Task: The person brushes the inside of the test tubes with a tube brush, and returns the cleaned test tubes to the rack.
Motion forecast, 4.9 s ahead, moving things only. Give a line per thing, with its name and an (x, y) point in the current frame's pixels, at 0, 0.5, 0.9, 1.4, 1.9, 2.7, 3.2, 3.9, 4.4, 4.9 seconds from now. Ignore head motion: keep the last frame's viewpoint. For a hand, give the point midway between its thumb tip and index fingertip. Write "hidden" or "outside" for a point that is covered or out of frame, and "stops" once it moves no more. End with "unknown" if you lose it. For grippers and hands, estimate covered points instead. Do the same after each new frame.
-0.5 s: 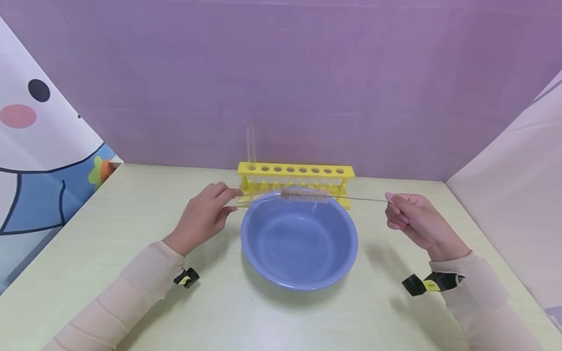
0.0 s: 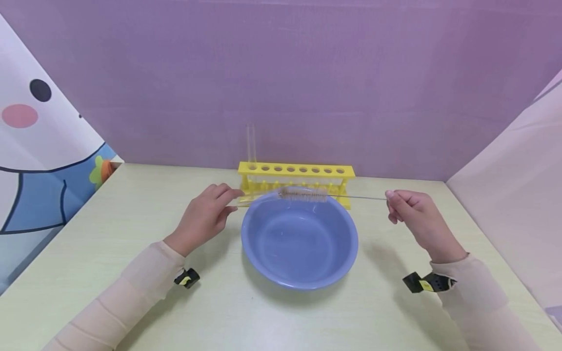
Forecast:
clear glass test tube: (255, 200) (259, 203) (260, 203) (262, 203) (264, 204) (268, 205) (273, 204) (280, 204) (283, 205) (286, 205)
wire-handled test tube brush: (336, 196) (333, 197) (330, 194) (324, 194) (320, 196) (316, 199) (315, 198) (312, 199) (307, 202) (298, 204)
left hand: (237, 202) (241, 205) (242, 205) (243, 205) (245, 207) (250, 208) (256, 207) (261, 205) (265, 205) (267, 206)
right hand: (389, 205) (385, 201) (381, 195) (373, 192) (368, 195) (367, 197) (366, 197) (363, 201) (356, 206) (346, 209)

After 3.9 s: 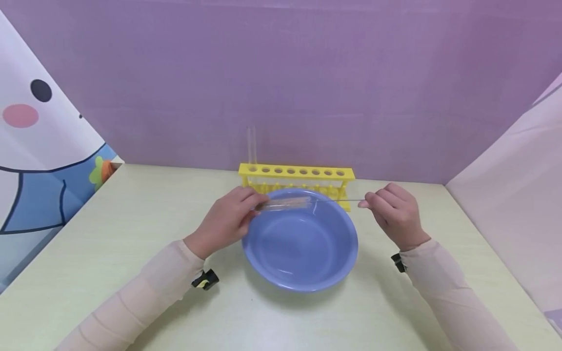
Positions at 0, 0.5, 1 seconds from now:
wire-handled test tube brush: (312, 201) (307, 204) (298, 206)
right hand: (363, 204) (356, 208) (346, 211)

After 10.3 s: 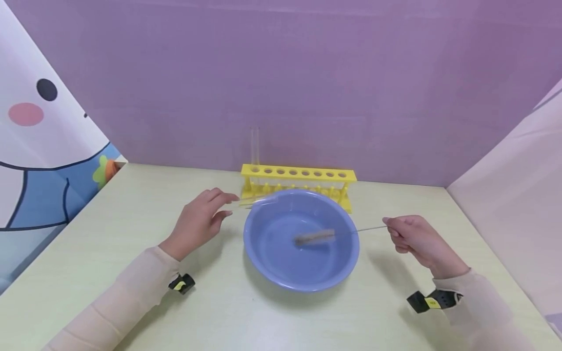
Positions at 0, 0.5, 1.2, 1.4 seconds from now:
clear glass test tube: (249, 203) (250, 199) (261, 166) (266, 155)
wire-handled test tube brush: (345, 233) (332, 237) (325, 236) (325, 236)
left hand: (231, 207) (235, 203) (252, 176) (258, 163)
right hand: (390, 230) (376, 235) (369, 235) (368, 236)

